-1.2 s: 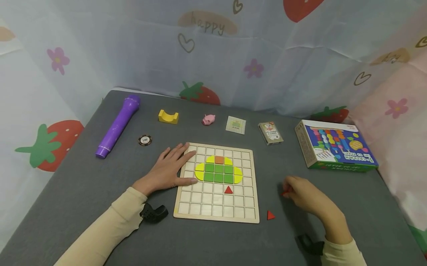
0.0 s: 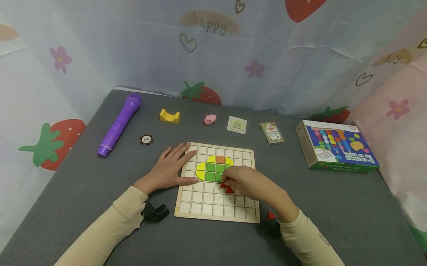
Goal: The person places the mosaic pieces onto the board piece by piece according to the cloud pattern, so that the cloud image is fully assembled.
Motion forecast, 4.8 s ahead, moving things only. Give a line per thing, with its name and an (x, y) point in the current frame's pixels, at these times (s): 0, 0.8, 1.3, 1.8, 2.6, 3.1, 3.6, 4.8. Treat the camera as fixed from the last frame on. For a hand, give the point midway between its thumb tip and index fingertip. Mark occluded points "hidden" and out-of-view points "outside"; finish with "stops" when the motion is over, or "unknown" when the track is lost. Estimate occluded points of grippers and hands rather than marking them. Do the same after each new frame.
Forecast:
red triangle mosaic piece: (272, 216) (272, 216) (272, 216) (272, 216) (270, 214) (270, 211) (246, 198) hidden
right hand: (221, 181) (215, 186) (219, 183) (256, 186) (262, 209) (263, 206) (242, 191) unknown

